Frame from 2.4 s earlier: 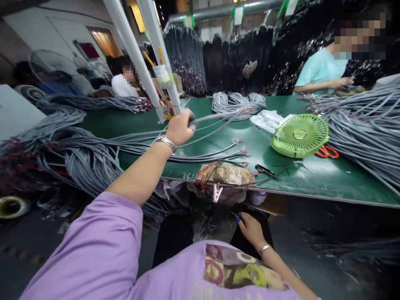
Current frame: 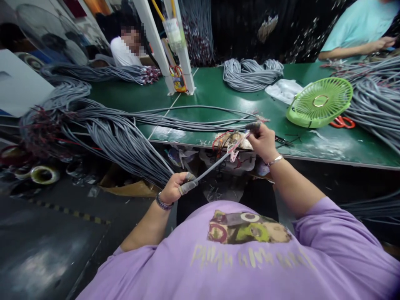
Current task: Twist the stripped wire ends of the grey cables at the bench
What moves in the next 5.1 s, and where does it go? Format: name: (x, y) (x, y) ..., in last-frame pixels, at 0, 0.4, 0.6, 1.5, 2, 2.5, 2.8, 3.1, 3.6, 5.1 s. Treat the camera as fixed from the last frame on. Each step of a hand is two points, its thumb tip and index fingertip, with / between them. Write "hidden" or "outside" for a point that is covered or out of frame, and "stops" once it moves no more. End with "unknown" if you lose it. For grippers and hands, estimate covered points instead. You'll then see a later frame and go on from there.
grey cable with stripped wire ends: (198, 180) (195, 180) (200, 180) (218, 177) (219, 178) (221, 173) (221, 173) (221, 173) (218, 175) (205, 182)
left hand: (195, 185)/(193, 187) (192, 184)/(192, 186) (199, 184)/(198, 186) (222, 176)/(217, 182) (223, 178)/(219, 182) (227, 176)/(222, 175) (223, 173)/(219, 172) (227, 172)/(219, 164) (215, 167)/(217, 168) (192, 160)/(194, 168)
right hand: (250, 130)/(250, 126) (282, 135)/(291, 125) (244, 170)/(243, 166) (223, 172)/(227, 166) (226, 171)/(230, 171) (227, 172)/(233, 169) (229, 172)/(232, 171) (229, 173)/(233, 171) (234, 174)/(234, 170) (226, 179)/(226, 175)

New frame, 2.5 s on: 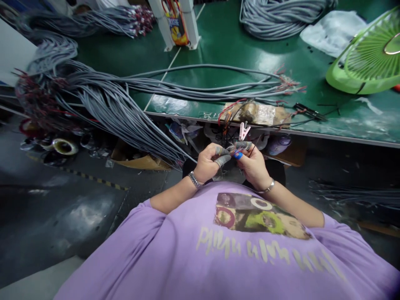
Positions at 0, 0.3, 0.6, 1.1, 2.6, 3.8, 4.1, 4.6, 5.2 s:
grey cable with stripped wire ends: (226, 153) (226, 154) (226, 153) (222, 156) (207, 162) (221, 160) (221, 160) (225, 167) (225, 169)
left hand: (233, 157)/(227, 155) (228, 155)/(224, 152) (233, 154)/(224, 143) (218, 147)/(221, 148) (193, 137)/(194, 147) (224, 160)/(220, 164) (223, 160)/(220, 164) (229, 171)/(226, 168) (227, 174)/(226, 171)
right hand: (233, 153)/(240, 149) (235, 154)/(239, 152) (236, 154)/(240, 151) (241, 155)/(242, 150) (231, 161)/(232, 156) (229, 158)/(229, 149) (233, 160)/(230, 158) (246, 160)/(238, 157) (237, 157)/(230, 152)

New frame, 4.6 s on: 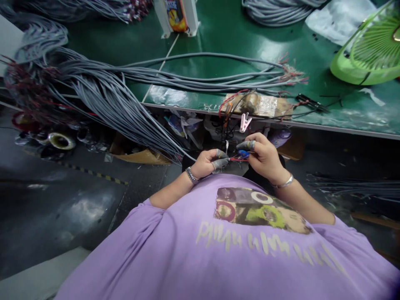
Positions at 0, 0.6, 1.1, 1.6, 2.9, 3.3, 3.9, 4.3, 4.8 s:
grey cable with stripped wire ends: (226, 159) (225, 161) (222, 153) (218, 145) (222, 144) (234, 153) (232, 157) (225, 152) (229, 150)
left hand: (230, 162)/(226, 160) (227, 166)/(226, 163) (225, 154)/(222, 154) (219, 141)/(213, 142) (221, 145)/(221, 146) (237, 159)/(233, 156) (234, 161)/(227, 161) (227, 151)/(223, 154) (232, 153)/(226, 154)
right hand: (246, 152)/(238, 149) (237, 149)/(230, 144) (230, 156)/(229, 151) (227, 164)/(230, 168) unknown

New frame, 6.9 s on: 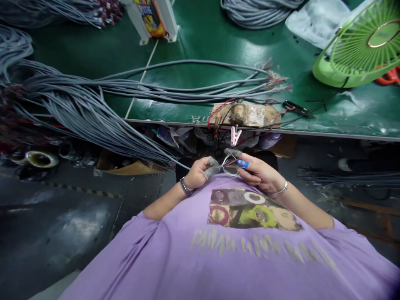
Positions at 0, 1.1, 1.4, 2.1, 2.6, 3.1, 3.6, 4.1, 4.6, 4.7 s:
grey cable with stripped wire ends: (220, 167) (220, 167) (221, 169) (220, 168) (219, 166) (207, 160) (202, 160) (209, 168) (216, 166) (218, 167)
left hand: (222, 172)/(216, 172) (224, 172)/(217, 171) (224, 175)/(218, 173) (223, 174)/(217, 172) (223, 171)/(217, 170) (206, 160)/(206, 164) (199, 157)/(200, 164) (206, 169)/(208, 171) (217, 171)/(215, 169) (219, 171)/(216, 169)
right hand: (238, 162)/(228, 157) (235, 161)/(231, 160) (241, 154)/(247, 157) (238, 163)/(229, 158) (234, 160)/(237, 160) (254, 148)/(255, 150) (213, 164)/(206, 151) (210, 162)/(220, 167) (239, 155)/(241, 167) (233, 164)/(235, 170)

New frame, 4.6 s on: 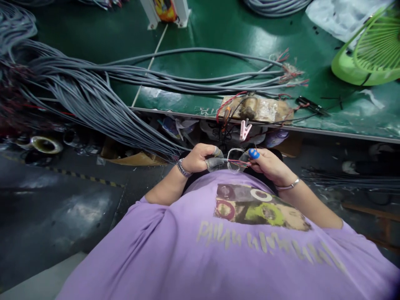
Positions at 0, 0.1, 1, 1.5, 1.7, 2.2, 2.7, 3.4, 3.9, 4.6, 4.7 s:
grey cable with stripped wire ends: (223, 160) (225, 161) (224, 146) (234, 140) (235, 142) (238, 145) (237, 150) (227, 160) (225, 158) (219, 149) (219, 153)
left hand: (224, 164)/(221, 163) (226, 165)/(223, 163) (227, 150)/(222, 149) (238, 140)/(230, 143) (240, 142)/(232, 145) (242, 147)/(235, 147) (240, 152)/(234, 153) (229, 163)/(224, 162) (227, 160)/(222, 159) (218, 149)/(215, 152) (220, 151)/(217, 155)
right hand: (248, 150)/(247, 163) (242, 158)/(242, 165) (258, 126)/(253, 141) (248, 120)/(242, 136) (252, 115)/(241, 133) (250, 114)/(239, 129) (256, 118)/(242, 134) (244, 144)/(238, 150) unknown

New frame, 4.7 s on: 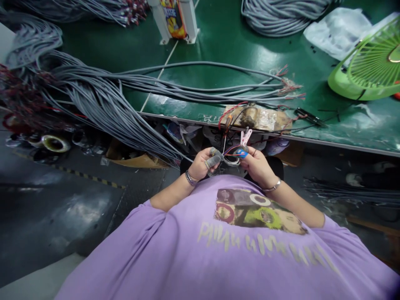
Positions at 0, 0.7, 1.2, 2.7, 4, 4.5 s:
grey cable with stripped wire ends: (220, 157) (219, 160) (219, 160) (221, 157) (236, 149) (238, 151)
left hand: (221, 156)/(218, 160) (218, 161)/(216, 163) (221, 159)/(216, 162) (224, 160)/(219, 160) (237, 152)/(237, 150) (239, 154)/(238, 153)
right hand: (237, 152)/(237, 157) (230, 164)/(233, 157) (240, 168)/(232, 168) (226, 158)/(228, 160) (249, 127)/(244, 142) (248, 122)/(242, 137)

